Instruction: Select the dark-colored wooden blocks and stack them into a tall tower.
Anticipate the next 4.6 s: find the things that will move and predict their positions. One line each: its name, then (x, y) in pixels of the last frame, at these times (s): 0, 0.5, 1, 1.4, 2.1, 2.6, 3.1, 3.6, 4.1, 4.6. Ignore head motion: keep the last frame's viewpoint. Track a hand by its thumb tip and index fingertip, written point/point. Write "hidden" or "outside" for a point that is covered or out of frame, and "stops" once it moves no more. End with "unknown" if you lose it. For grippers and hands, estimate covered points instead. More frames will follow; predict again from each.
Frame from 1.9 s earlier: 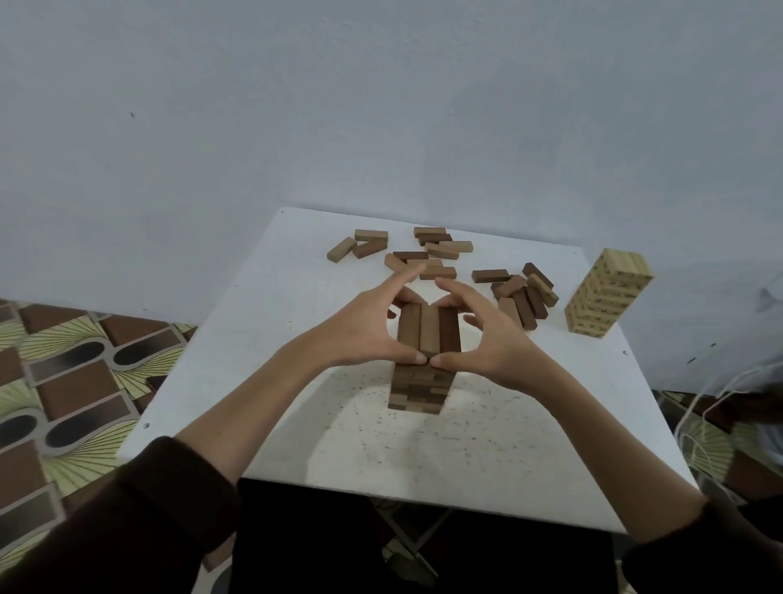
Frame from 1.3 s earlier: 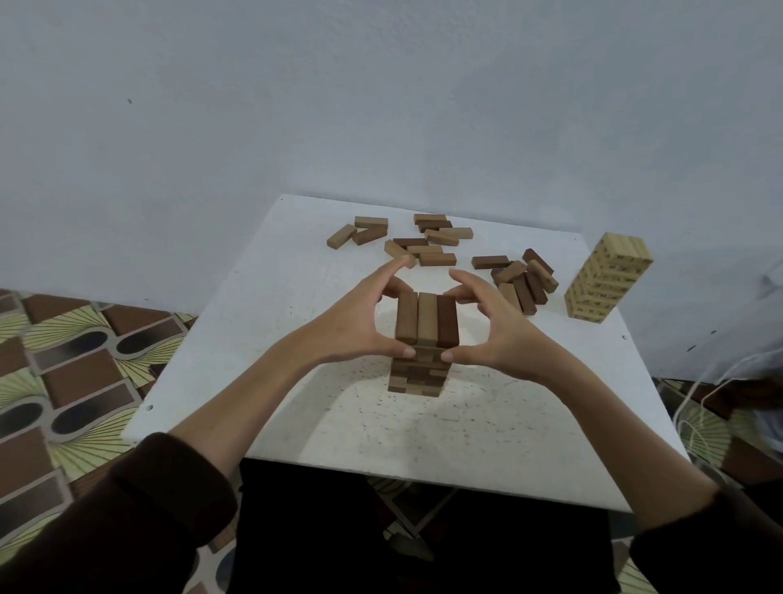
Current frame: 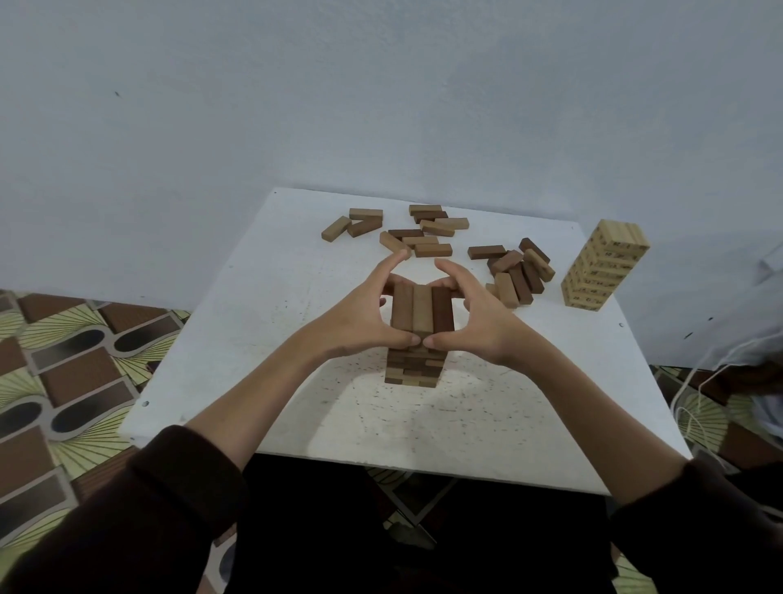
left hand: (418, 340)/(408, 254) (367, 262)/(388, 262) (377, 288)/(395, 274) (383, 291)/(395, 275) (364, 355)/(371, 300) (417, 375)/(400, 283) (414, 367)/(401, 286) (417, 368)/(402, 289) (365, 335)/(379, 296) (372, 290)/(415, 296)
right hand: (420, 338)/(432, 263) (467, 270)/(452, 265) (461, 288)/(428, 278) (466, 289)/(444, 275) (468, 362)/(463, 300) (421, 366)/(443, 291) (416, 363)/(438, 293) (415, 366)/(433, 296) (476, 370)/(452, 303) (472, 303)/(419, 299)

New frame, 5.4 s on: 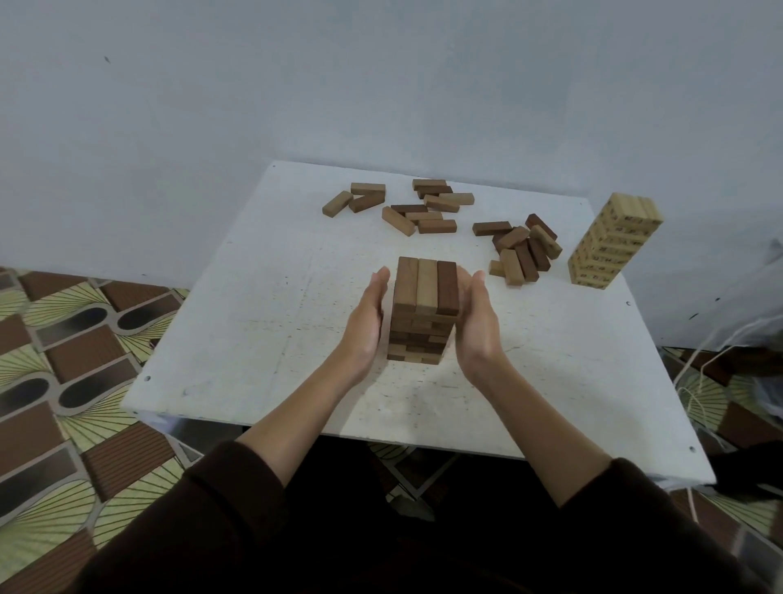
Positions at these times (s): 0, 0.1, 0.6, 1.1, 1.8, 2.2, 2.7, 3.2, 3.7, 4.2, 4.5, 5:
tan wooden block: (511, 267) (511, 267) (458, 268) (420, 268) (419, 278) (416, 277) (419, 275) (420, 276) (421, 277) (438, 220) (433, 270) (431, 285)
dark brown wooden block: (526, 262) (526, 262) (526, 262) (526, 262) (422, 246) (421, 247) (421, 248) (421, 251) (421, 255) (439, 196) (434, 247) (431, 265)
light wooden block: (497, 268) (497, 268) (487, 264) (479, 261) (428, 252) (423, 249) (420, 248) (420, 250) (421, 251) (438, 189) (434, 237) (432, 250)
left hand: (384, 265)/(400, 265) (380, 260)/(380, 260) (383, 257)/(387, 253) (421, 277)/(419, 244) (420, 276)/(420, 238) (416, 281)/(406, 231) (413, 263)/(404, 231) (415, 259)/(405, 232) (412, 274)/(402, 230) (429, 229)/(409, 161) (423, 280)/(411, 201) (425, 299)/(410, 221)
right hand: (469, 269)/(440, 266) (465, 266)/(465, 257) (492, 269)/(482, 254) (480, 272)/(466, 245) (415, 283)/(420, 247) (419, 277)/(435, 233) (422, 279)/(434, 238) (424, 280)/(434, 240) (425, 281)/(434, 239) (447, 231)/(454, 174) (442, 288)/(449, 217) (432, 300)/(441, 230)

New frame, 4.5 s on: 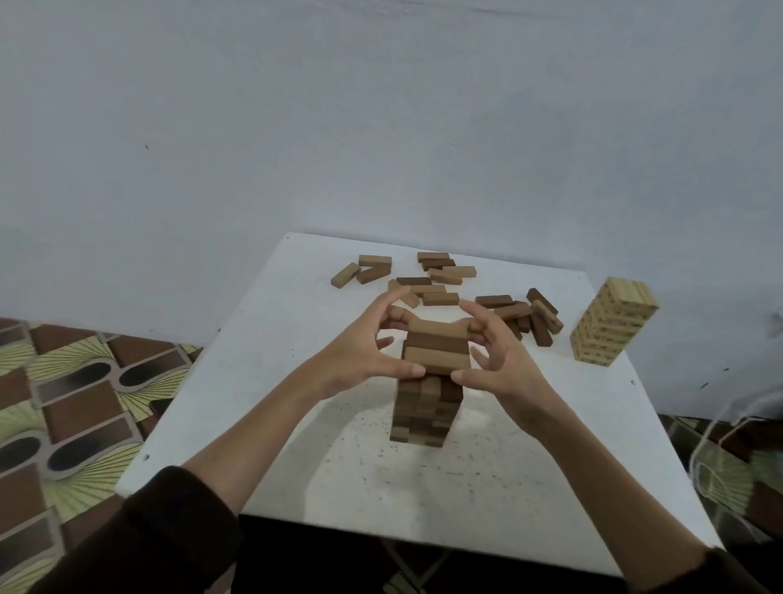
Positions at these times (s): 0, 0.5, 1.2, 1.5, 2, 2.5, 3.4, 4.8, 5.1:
tan wooden block: (437, 360) (434, 376) stops
dark brown wooden block: (438, 343) (434, 358) stops
light wooden block: (438, 328) (436, 341) stops
left hand: (427, 371)/(416, 291) (428, 391)/(415, 309) (435, 398)/(415, 305) (442, 363)/(410, 301) (392, 361)/(408, 322) (398, 368)/(403, 324) (426, 399)/(408, 307) (389, 360)/(400, 327) (381, 323)/(387, 317)
right hand: (446, 378)/(452, 307) (435, 395)/(444, 319) (427, 398)/(440, 316) (435, 373)/(457, 308) (479, 359)/(448, 334) (474, 355)/(453, 336) (423, 397)/(455, 310) (480, 352)/(451, 342) (482, 339)/(481, 328)

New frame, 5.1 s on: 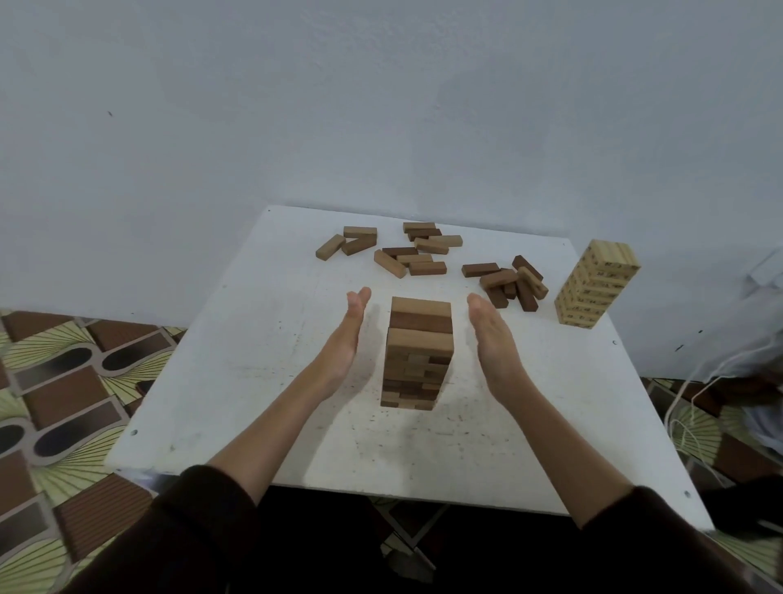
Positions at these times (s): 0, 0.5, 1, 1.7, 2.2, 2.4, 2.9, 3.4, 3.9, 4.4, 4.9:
light brown wooden block: (390, 263) (394, 259) (378, 274) (380, 276) (384, 288) (385, 289) (384, 291) (389, 251) (402, 275) (401, 312) (400, 314)
medium brown wooden block: (498, 278) (490, 265) (415, 280) (394, 278) (396, 283) (397, 285) (397, 290) (406, 250) (424, 275) (424, 314) (422, 315)
reddish brown wooden block: (427, 268) (427, 268) (427, 268) (414, 268) (409, 281) (410, 284) (410, 288) (422, 248) (446, 275) (446, 315) (445, 317)
left hand: (369, 286)/(374, 283) (399, 287)/(402, 259) (382, 287)/(385, 279) (400, 298)/(406, 281) (401, 310)/(384, 245) (400, 311)/(388, 248) (399, 314)/(390, 254) (403, 277)/(394, 207) (420, 302)/(409, 205) (419, 345)/(410, 245) (414, 349)/(397, 252)
right hand: (470, 301)/(469, 291) (477, 286)/(471, 272) (425, 299)/(411, 297) (426, 278)/(422, 275) (398, 307)/(406, 259) (400, 310)/(404, 262) (398, 311)/(400, 267) (407, 275)/(407, 215) (424, 303)/(428, 222) (420, 340)/(429, 259) (428, 348)/(441, 261)

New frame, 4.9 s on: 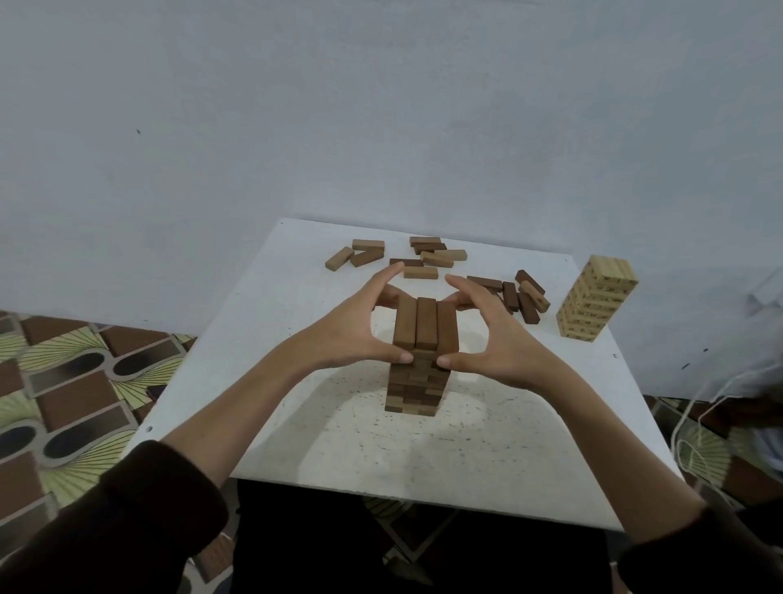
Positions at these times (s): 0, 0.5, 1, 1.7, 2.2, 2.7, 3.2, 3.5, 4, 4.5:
left hand: (418, 356)/(404, 264) (425, 353)/(410, 262) (419, 354)/(406, 266) (389, 296)/(403, 288) (394, 306)/(401, 285) (377, 308)/(409, 320) (379, 320)/(425, 324) (376, 313)/(402, 321) (374, 308)/(365, 302) (381, 291)/(381, 281)
right hand: (431, 355)/(444, 273) (422, 351)/(435, 273) (423, 354)/(435, 276) (471, 293)/(435, 302) (476, 306)/(440, 298) (476, 324)/(430, 317) (471, 325)/(421, 320) (476, 325)/(425, 321) (477, 319)/(475, 300) (486, 306)/(483, 276)

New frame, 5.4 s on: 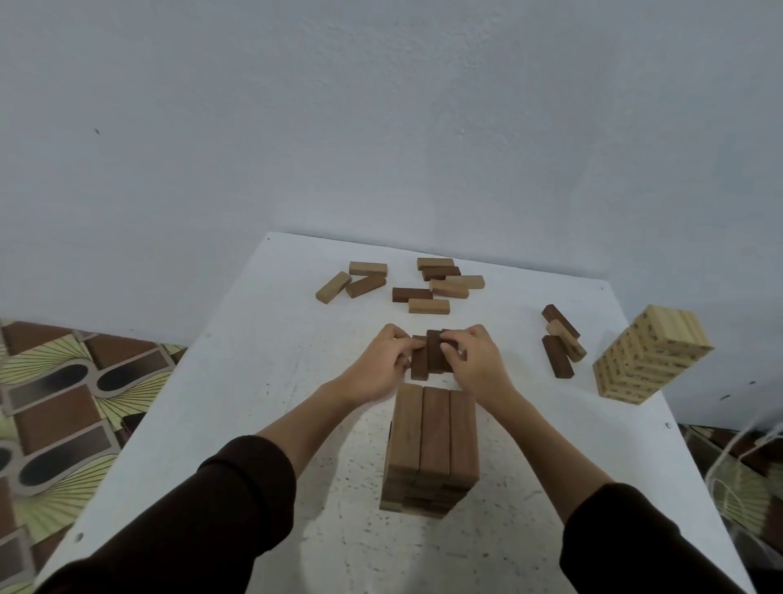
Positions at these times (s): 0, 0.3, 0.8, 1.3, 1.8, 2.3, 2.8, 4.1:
set of three dark brown wooden blocks: (433, 353) (429, 352) (424, 358) (424, 359) (425, 358) (425, 360) (432, 336) (443, 501)
left hand: (408, 352)/(422, 336) (414, 370)/(411, 334) (418, 378)/(404, 315) (419, 381)/(405, 318) (418, 382)/(402, 319) (416, 382)/(404, 318) (417, 354)/(400, 282) (438, 472)/(407, 332)
right hand: (445, 339)/(445, 329) (403, 372)/(445, 315) (417, 380)/(451, 318) (423, 380)/(445, 326) (425, 378)/(446, 326) (425, 381)/(442, 329) (435, 357)/(451, 296) (450, 475)/(469, 357)

